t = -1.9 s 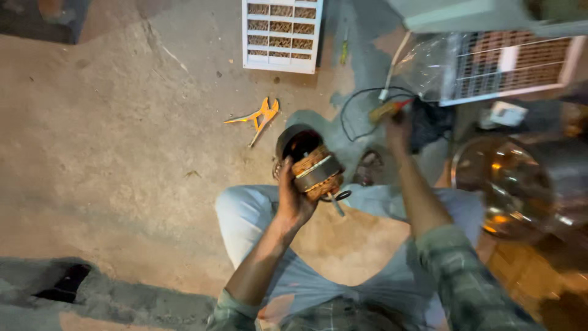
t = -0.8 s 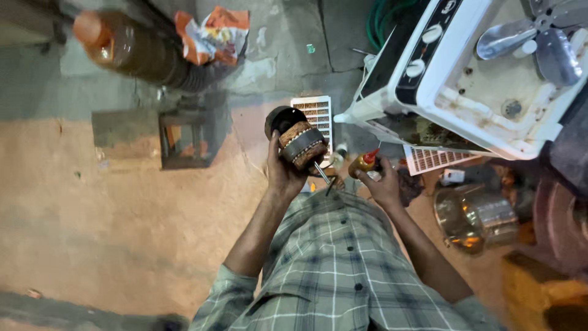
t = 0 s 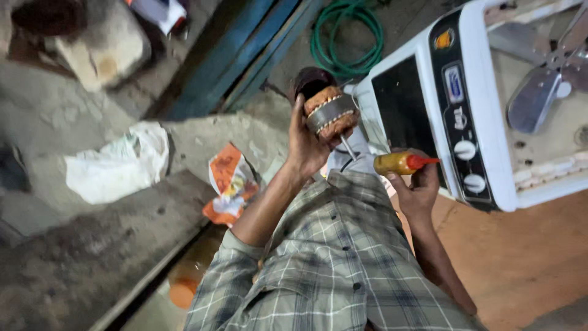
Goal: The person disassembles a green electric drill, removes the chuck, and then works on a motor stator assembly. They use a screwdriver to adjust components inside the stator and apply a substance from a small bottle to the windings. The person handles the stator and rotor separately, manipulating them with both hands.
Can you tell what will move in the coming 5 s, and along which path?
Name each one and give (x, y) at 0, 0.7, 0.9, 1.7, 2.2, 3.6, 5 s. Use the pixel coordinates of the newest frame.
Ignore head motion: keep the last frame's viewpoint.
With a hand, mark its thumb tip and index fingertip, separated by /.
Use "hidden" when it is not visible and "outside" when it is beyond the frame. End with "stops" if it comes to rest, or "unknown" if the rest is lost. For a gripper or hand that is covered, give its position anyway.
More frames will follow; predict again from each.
copper-wound motor stator assembly with shaft: (330, 114) outside outside outside outside outside outside
small oil bottle with red nozzle: (400, 164) (507, 111) (491, 146) outside outside outside hidden
left hand: (297, 95)/(340, 95) outside outside outside outside outside outside
right hand: (388, 173)/(409, 151) (503, 88)/(544, 93) (489, 123)/(526, 136) outside outside outside outside

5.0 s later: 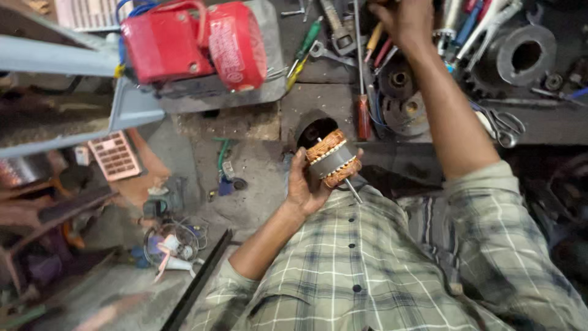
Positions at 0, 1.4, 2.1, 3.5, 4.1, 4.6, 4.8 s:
copper-wound motor stator assembly with shaft: (332, 159) (318, 153) (339, 144) (354, 126) (371, 118) (398, 132) (392, 132)
left hand: (299, 146)/(340, 136) (310, 168)/(304, 135) (301, 130)/(324, 132) (283, 108)/(346, 86) (265, 96)/(347, 53) (262, 87)/(379, 35) (293, 92)/(362, 52)
right hand: (371, 11)/outside (322, 200)/(325, 124) (327, 184)/(339, 126) (342, 157)/(367, 85) (346, 148)/(394, 60) (372, 140)/(460, 76) (372, 145)/(454, 83)

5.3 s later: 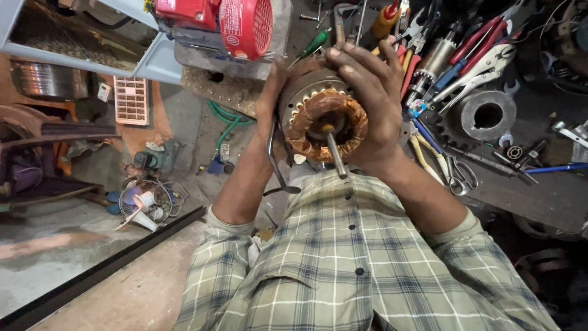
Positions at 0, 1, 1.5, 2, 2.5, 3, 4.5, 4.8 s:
copper-wound motor stator assembly with shaft: (322, 117) (314, 134) (311, 138) (312, 138) (314, 137) (314, 132) (309, 137) (299, 118)
left hand: (272, 61)/(328, 61) (301, 131)/(307, 122) (305, 137)/(308, 123) (307, 134)/(314, 122) (306, 133)/(313, 121) (306, 131)/(313, 114) (302, 135)/(306, 122) (297, 114)/(289, 99)
right hand: (303, 126)/(345, 73) (313, 165)/(317, 99) (314, 149)/(310, 135) (306, 150)/(322, 132) (321, 145)/(313, 133) (318, 142)/(314, 127) (305, 154)/(319, 136) (365, 126)/(381, 81)

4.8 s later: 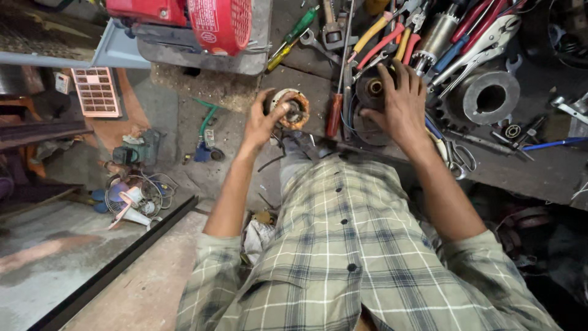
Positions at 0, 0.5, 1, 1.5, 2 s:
copper-wound motor stator assembly with shaft: (289, 109) (289, 100) (281, 92) stops
round black motor end cover with brass bushing: (376, 88) (389, 96) (325, 105) (254, 130) (241, 127)
left hand: (288, 108)/(276, 88) (286, 97)/(272, 79) (299, 139)/(274, 83) (275, 163)/(245, 102) (268, 164)/(235, 98)
right hand: (362, 115)/(377, 66) (373, 129)/(420, 69) (330, 138)/(341, 73) (290, 4)/outside unknown

